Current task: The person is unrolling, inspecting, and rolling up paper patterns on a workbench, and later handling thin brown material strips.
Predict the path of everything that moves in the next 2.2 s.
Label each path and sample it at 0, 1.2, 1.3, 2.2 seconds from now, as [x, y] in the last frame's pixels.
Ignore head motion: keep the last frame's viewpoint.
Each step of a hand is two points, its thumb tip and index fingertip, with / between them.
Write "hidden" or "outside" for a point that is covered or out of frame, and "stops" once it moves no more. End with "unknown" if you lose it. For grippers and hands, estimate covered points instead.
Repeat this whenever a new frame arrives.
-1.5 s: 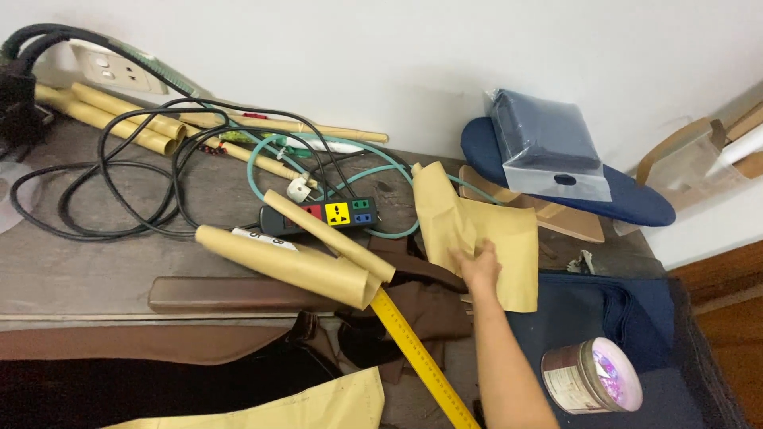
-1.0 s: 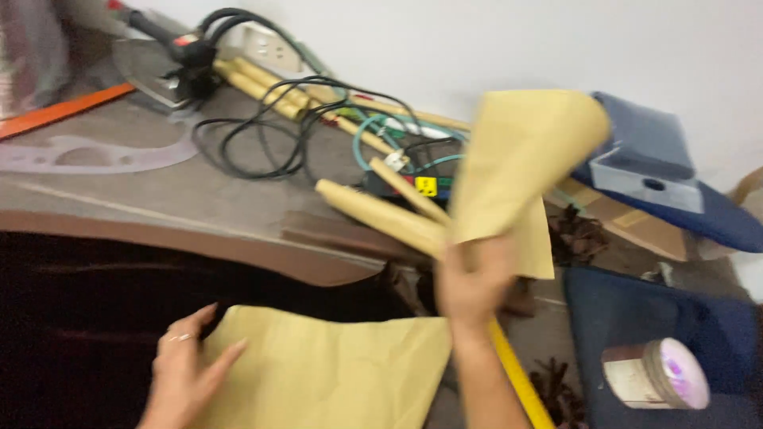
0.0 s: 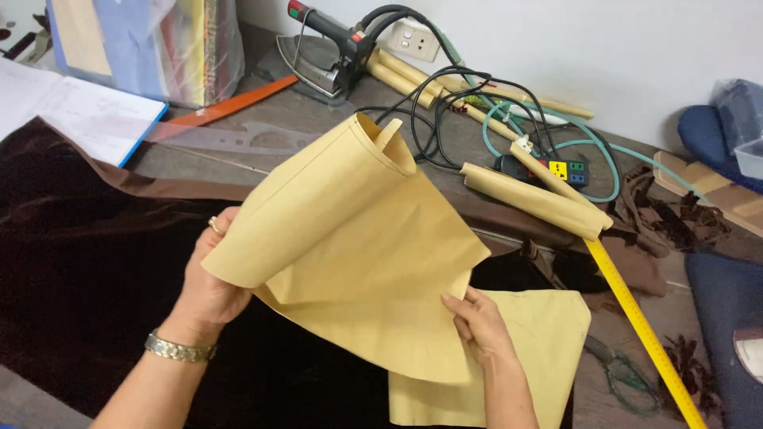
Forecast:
tan paper sleeve pattern: [358, 250] [282, 328] [281, 330] [276, 331]
left hand: [253, 240]/[252, 221] [172, 269]/[196, 276] stops
right hand: [446, 294]/[449, 287] [443, 329]/[434, 315] [442, 329]/[433, 316] [421, 321]/[417, 315]

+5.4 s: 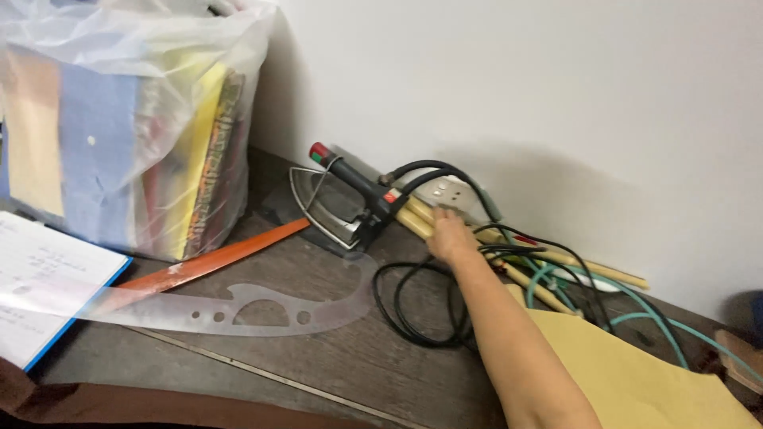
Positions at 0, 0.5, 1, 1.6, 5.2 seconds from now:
tan paper pattern with handwritten measurements: [417, 217] [433, 224] [460, 224] outside outside
right hand: [429, 240]/[436, 216] [458, 255]/[464, 243] [527, 231]/[524, 227] outside outside

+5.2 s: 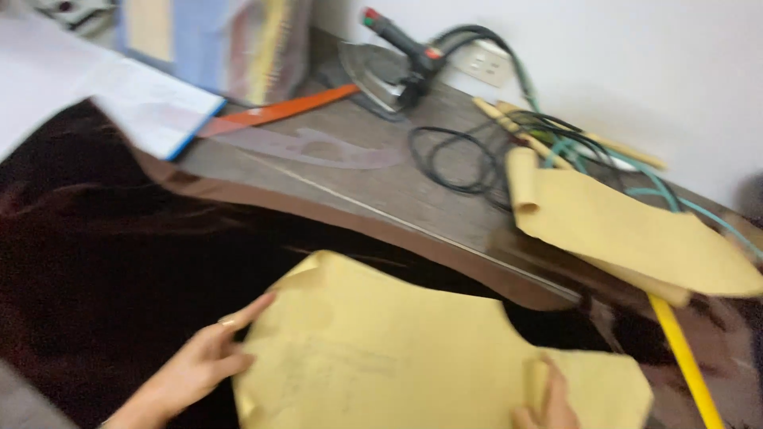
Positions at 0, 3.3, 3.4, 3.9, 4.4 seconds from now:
glossy tan paper bodice pattern: [602, 391] [730, 362] [628, 398] [455, 406] [455, 406]
tan paper pattern with handwritten measurements: [387, 352] [244, 256] [249, 258] [293, 295] [421, 381]
left hand: [254, 363]/[273, 297] [193, 282]/[199, 244] [193, 279]/[200, 239] [243, 316]/[250, 269] [368, 384]/[385, 342]
right hand: [521, 408]/[545, 359] [679, 392]/[623, 337] [512, 361]/[492, 321] [412, 327]/[380, 297] [447, 398]/[477, 347]

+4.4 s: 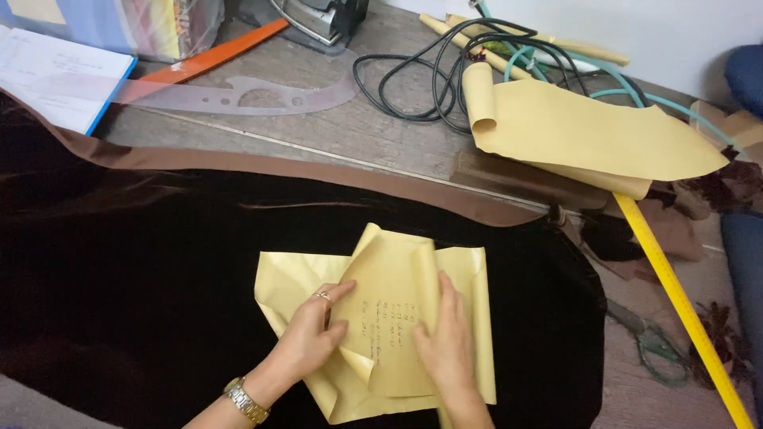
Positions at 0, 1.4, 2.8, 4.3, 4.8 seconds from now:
glossy tan paper bodice pattern: [316, 322] [267, 283] [402, 359] [411, 373] [415, 378]
tan paper pattern with handwritten measurements: [393, 312] [412, 334] [335, 262] [346, 282] [346, 280]
left hand: [340, 324]/[353, 283] [276, 359]/[275, 339] [190, 231]/[189, 206] [191, 231]/[205, 215] [192, 237]/[193, 212]
right hand: [421, 323]/[446, 272] [573, 330]/[588, 318] [504, 324]/[506, 316] [513, 347]/[522, 353] [521, 355]/[526, 356]

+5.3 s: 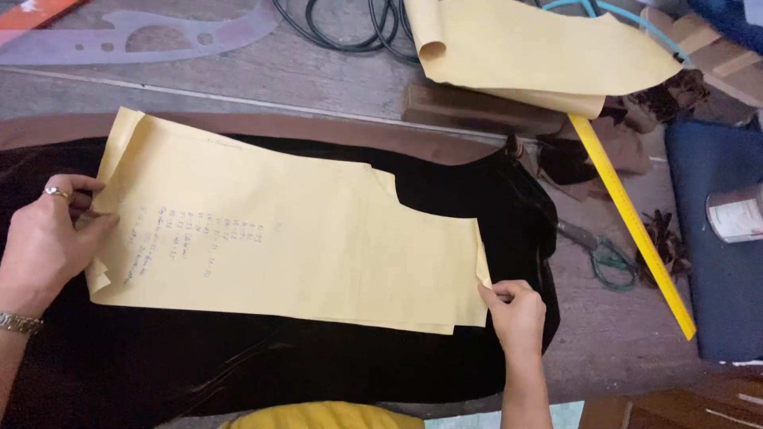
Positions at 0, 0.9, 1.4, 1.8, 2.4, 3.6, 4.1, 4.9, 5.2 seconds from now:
glossy tan paper bodice pattern: [381, 325] [375, 329] [378, 325] [357, 322] [247, 223] [265, 225] [265, 226] [300, 232] [315, 242]
tan paper pattern with handwritten measurements: [286, 238] [305, 241] [296, 235] [292, 232] [392, 250] [413, 244] [411, 245] [432, 268] [440, 275]
left hand: [112, 221]/[97, 192] [109, 205]/[96, 181] [122, 224]/[136, 197] [206, 234]/[149, 203] [427, 279]/[432, 273] [453, 304]/[469, 284] [456, 304]/[471, 285] [480, 298]/[475, 285] [506, 298]/[482, 290]
right hand: [481, 288]/[489, 295] [480, 296]/[489, 297] [479, 297]/[486, 297] [478, 296]/[482, 298] [476, 296]/[481, 297] [478, 284]/[481, 280] [495, 283]/[488, 272] [498, 274]/[501, 275] [502, 281]/[497, 280]

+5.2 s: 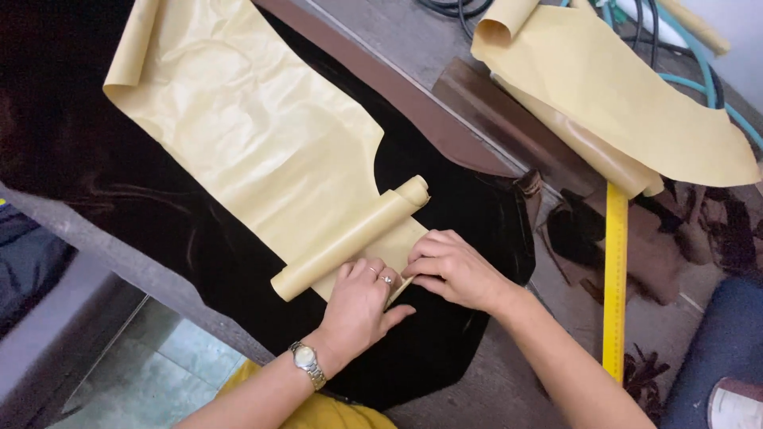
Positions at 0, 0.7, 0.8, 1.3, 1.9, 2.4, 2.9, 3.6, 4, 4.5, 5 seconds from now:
glossy tan paper bodice pattern: [256, 125] [261, 132] [262, 131] [260, 126] [259, 131] [256, 131] [253, 125] [249, 123] [249, 118] [261, 115] [230, 69]
tan paper pattern with handwritten measurements: [360, 241] [356, 238] [357, 237] [355, 237] [352, 227] [353, 230] [350, 228] [341, 220] [327, 213] [318, 218] [257, 189]
left hand: [411, 308]/[394, 286] [396, 284]/[390, 276] [396, 283]/[388, 278] [394, 286]/[385, 279] [382, 280]/[377, 275] [383, 282]/[372, 275] [379, 282]/[370, 265] [369, 272]/[357, 255] [347, 252]/[333, 253] [317, 254]/[301, 243] [263, 160]/[234, 187]
right hand: [411, 283]/[405, 277] [411, 273]/[405, 270] [412, 273]/[406, 271] [404, 266]/[400, 264] [402, 264]/[401, 263] [398, 258]/[395, 257] [392, 254]/[392, 251] [379, 247]/[377, 244] [352, 247]/[349, 240] [323, 248]/[336, 238] [271, 194]/[297, 195]

